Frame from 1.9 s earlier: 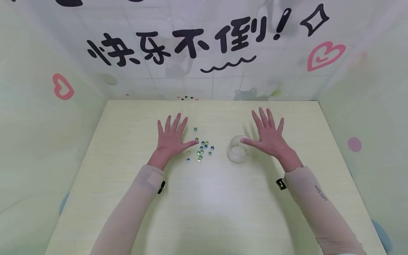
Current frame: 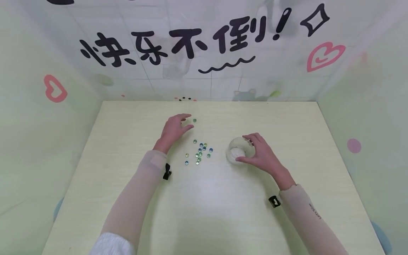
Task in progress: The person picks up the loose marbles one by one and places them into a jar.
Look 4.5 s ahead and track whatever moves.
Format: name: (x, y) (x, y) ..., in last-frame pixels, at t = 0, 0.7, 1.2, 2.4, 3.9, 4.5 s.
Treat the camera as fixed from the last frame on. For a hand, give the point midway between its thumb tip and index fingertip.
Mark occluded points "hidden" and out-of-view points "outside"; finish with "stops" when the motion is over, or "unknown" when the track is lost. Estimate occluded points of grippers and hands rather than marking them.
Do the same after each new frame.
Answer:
green glass marble: (194, 120) (194, 120) (194, 120) (198, 104) (185, 132) (206, 138)
left hand: (187, 120) (185, 117) (186, 115) (192, 117) (186, 124) (191, 134)

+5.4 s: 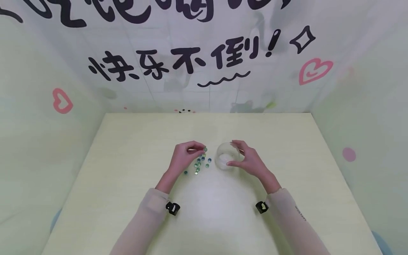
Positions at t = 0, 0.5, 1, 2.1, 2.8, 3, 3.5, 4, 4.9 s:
green glass marble: (205, 149) (209, 150) (214, 151) (221, 149) (225, 150) (225, 150) (228, 150) (229, 149) hidden
left hand: (199, 150) (202, 150) (208, 150) (215, 149) (218, 150) (219, 150) (221, 149) (223, 149) (216, 146)

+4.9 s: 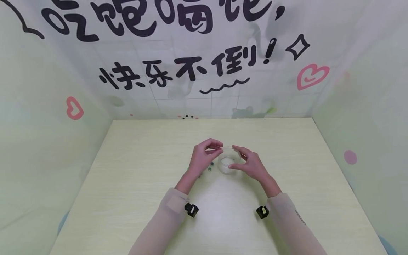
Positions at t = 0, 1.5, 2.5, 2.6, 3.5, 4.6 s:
left hand: (217, 148) (203, 149) (193, 155) (192, 155) (185, 160) (183, 167)

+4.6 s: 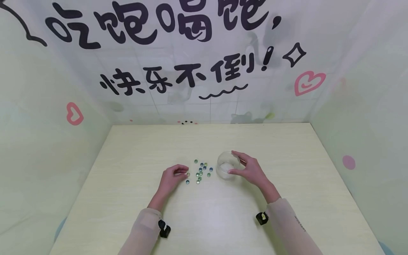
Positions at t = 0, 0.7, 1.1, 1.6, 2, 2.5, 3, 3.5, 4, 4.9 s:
yellowish glass marble: (188, 174) (189, 174) (188, 174) (187, 172) (188, 172) (187, 171) (189, 168) (192, 166) (194, 165) (198, 164)
left hand: (182, 171) (183, 174) (183, 174) (183, 172) (182, 171) (182, 171) (184, 168) (187, 166) (189, 165) (192, 164)

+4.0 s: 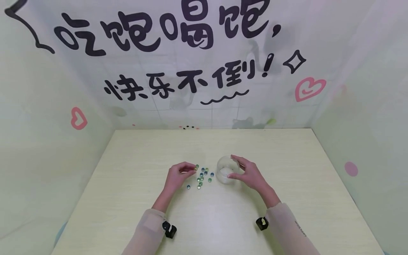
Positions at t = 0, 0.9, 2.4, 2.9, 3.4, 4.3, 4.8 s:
yellowish glass marble: (196, 169) (199, 168) (202, 164) (205, 164) (208, 165) (212, 164) (215, 163)
left hand: (190, 169) (193, 168) (197, 165) (200, 164) (202, 165) (206, 164) (209, 164)

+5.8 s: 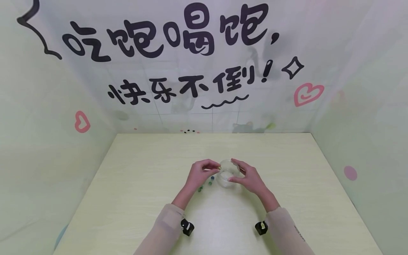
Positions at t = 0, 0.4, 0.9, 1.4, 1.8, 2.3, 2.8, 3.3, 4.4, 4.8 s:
left hand: (214, 168) (215, 168) (216, 168) (218, 167) (218, 168) (219, 166) (212, 164) (206, 165) (199, 170) (197, 171)

